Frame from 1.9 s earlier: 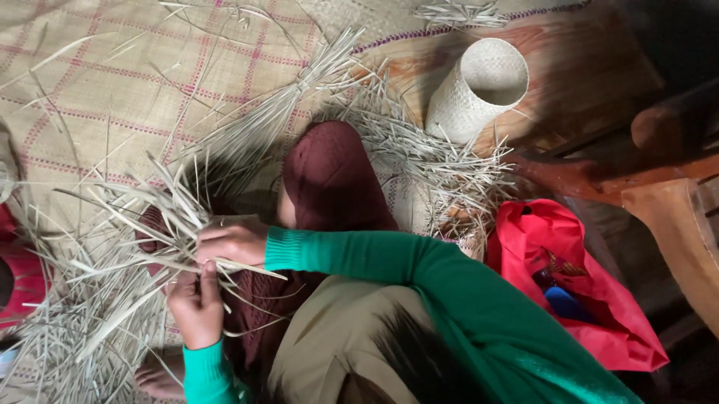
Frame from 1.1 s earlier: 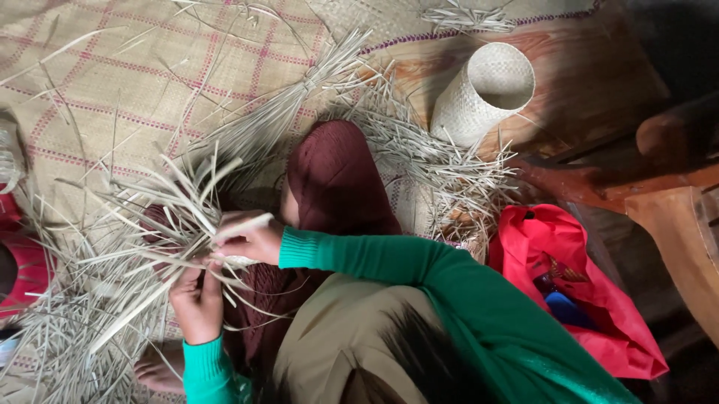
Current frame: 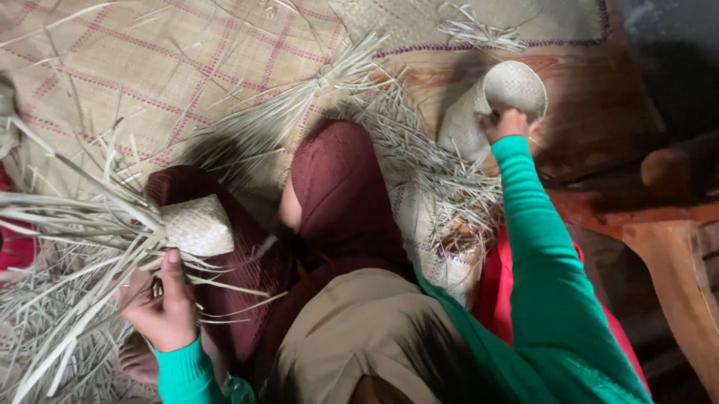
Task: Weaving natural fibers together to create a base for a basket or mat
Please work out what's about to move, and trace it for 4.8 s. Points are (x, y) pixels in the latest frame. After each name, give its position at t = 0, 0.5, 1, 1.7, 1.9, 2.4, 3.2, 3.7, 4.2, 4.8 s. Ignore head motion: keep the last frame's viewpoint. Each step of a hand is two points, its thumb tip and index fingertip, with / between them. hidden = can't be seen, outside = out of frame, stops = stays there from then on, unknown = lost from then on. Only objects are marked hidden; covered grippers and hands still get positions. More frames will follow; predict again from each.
small partly woven basket with loose fiber ends: (191, 227) (230, 231) (227, 244) (227, 249) (228, 246) (222, 243) (218, 245) (215, 245) (206, 248) (213, 236)
left hand: (174, 254)/(175, 278) (196, 244)/(186, 228) (215, 255)/(212, 255) (214, 251)/(207, 248) (212, 241)/(211, 245) (198, 261)/(203, 251) (191, 264)/(193, 258) (204, 257)/(208, 256) (203, 271)/(208, 268) (210, 269)/(215, 267)
right hand: (480, 118)/(491, 112) (494, 118)/(505, 113) (224, 250)/(214, 244) (228, 236)/(224, 236) (223, 231)/(224, 226) (221, 258)/(214, 245) (218, 254)/(216, 246) (213, 260)/(199, 255) (205, 265)/(198, 259) (213, 280)/(208, 276)

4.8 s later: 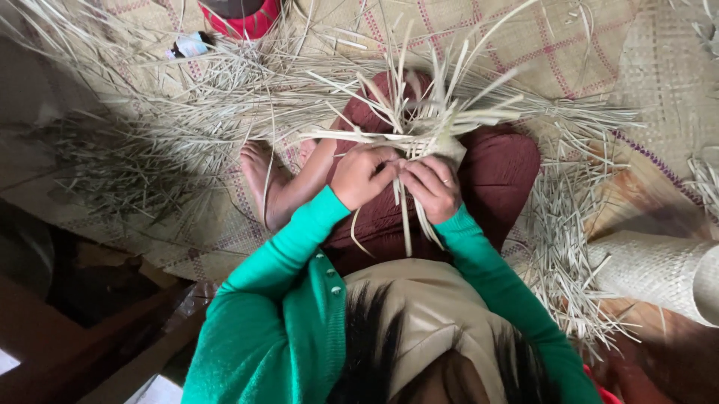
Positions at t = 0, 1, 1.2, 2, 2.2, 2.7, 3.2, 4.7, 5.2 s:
small partly woven basket with loose fiber ends: (429, 146) (425, 149) (423, 155) (423, 161) (423, 159) (428, 150) (424, 157) (415, 144) (414, 142)
left hand: (395, 165)/(397, 166) (400, 162)/(404, 161) (404, 161)/(410, 159) (405, 165)/(402, 165) (409, 160)/(406, 167) (404, 160)/(404, 165) (413, 161)/(408, 164) (403, 150)/(399, 154) (376, 157)/(383, 157)
right hand: (401, 175)/(397, 168) (419, 158)/(422, 150) (416, 160)/(417, 147) (420, 149)/(419, 149) (416, 158)/(423, 144) (417, 169)/(406, 166) (427, 147)/(428, 144) (419, 155)/(419, 150) (410, 159)/(404, 147)

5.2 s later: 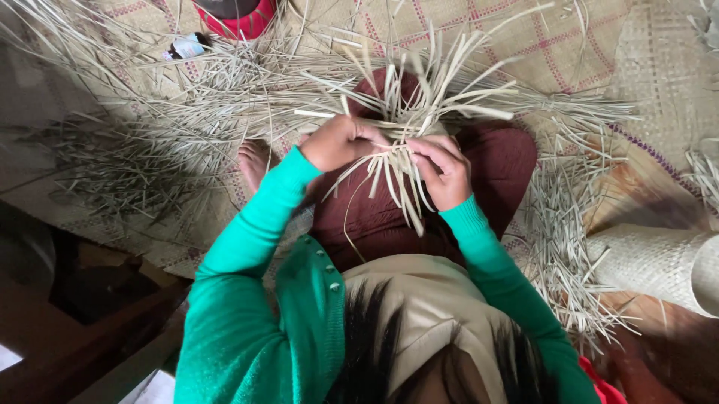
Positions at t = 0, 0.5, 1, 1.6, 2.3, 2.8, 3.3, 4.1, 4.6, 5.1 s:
left hand: (378, 153)/(385, 152) (382, 151)/(387, 143) (390, 149)/(377, 151) (399, 160)/(390, 161) (395, 164)/(399, 160) (393, 162)/(395, 164) (398, 161)/(397, 164) (404, 163)/(406, 164) (405, 162)/(402, 164) (410, 161)/(409, 159)
right hand: (412, 154)/(406, 142) (416, 153)/(413, 139) (412, 156)/(405, 144) (423, 153)/(423, 143) (400, 157)/(402, 148) (401, 174)/(398, 174) (400, 178)/(409, 172) (414, 162)/(412, 148) (409, 173)/(410, 172) (420, 165)/(424, 165)

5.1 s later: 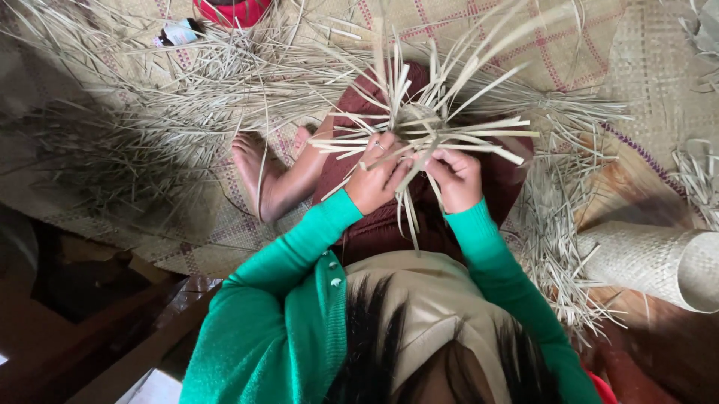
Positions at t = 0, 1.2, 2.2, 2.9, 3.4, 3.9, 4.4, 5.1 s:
left hand: (412, 158)/(410, 156) (411, 152)/(406, 152) (403, 152)/(398, 157) (401, 151)/(387, 142) (407, 150)/(410, 143) (406, 149)/(417, 145) (403, 145)/(421, 140) (414, 130)/(405, 128)
right hand: (420, 163)/(424, 163) (411, 168)/(419, 165) (417, 157)/(418, 155) (425, 155)/(411, 168) (416, 148)/(414, 139) (411, 155)/(415, 141) (404, 160)/(432, 109) (407, 154)/(411, 146)

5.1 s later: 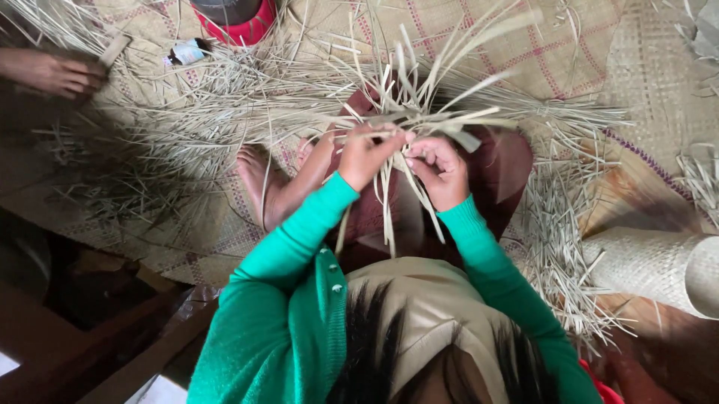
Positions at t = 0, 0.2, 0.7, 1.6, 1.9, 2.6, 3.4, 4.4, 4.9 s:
left hand: (411, 135)/(403, 133) (406, 136)/(395, 133) (380, 154)/(386, 140) (381, 161)/(381, 153) (360, 164)/(356, 162) (390, 151)/(386, 155) (398, 157)/(394, 155) (395, 162)/(392, 166) (402, 154)/(403, 151)
right hand: (406, 159)/(409, 150) (405, 162)/(402, 155) (410, 160)/(403, 153) (399, 168)/(397, 155) (406, 164)/(418, 151) (407, 159)/(412, 147) (415, 157)/(414, 147) (404, 172)/(406, 166) (403, 172)/(411, 164)

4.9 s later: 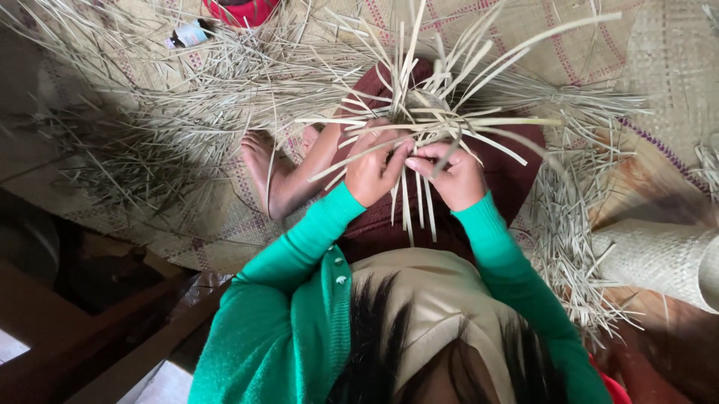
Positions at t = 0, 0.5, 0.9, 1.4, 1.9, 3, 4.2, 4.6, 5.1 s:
small partly woven basket with loose fiber ends: (425, 123) (419, 121) (419, 124) (419, 124) (421, 126) (418, 125) (414, 124) stops
right hand: (410, 164)/(417, 156) (434, 141)/(429, 135) (416, 153)/(420, 135) (416, 143)/(421, 138) (405, 158)/(411, 155) (430, 143)/(430, 133) (432, 147)/(432, 143) (431, 143)/(428, 133) (428, 134)/(427, 130)

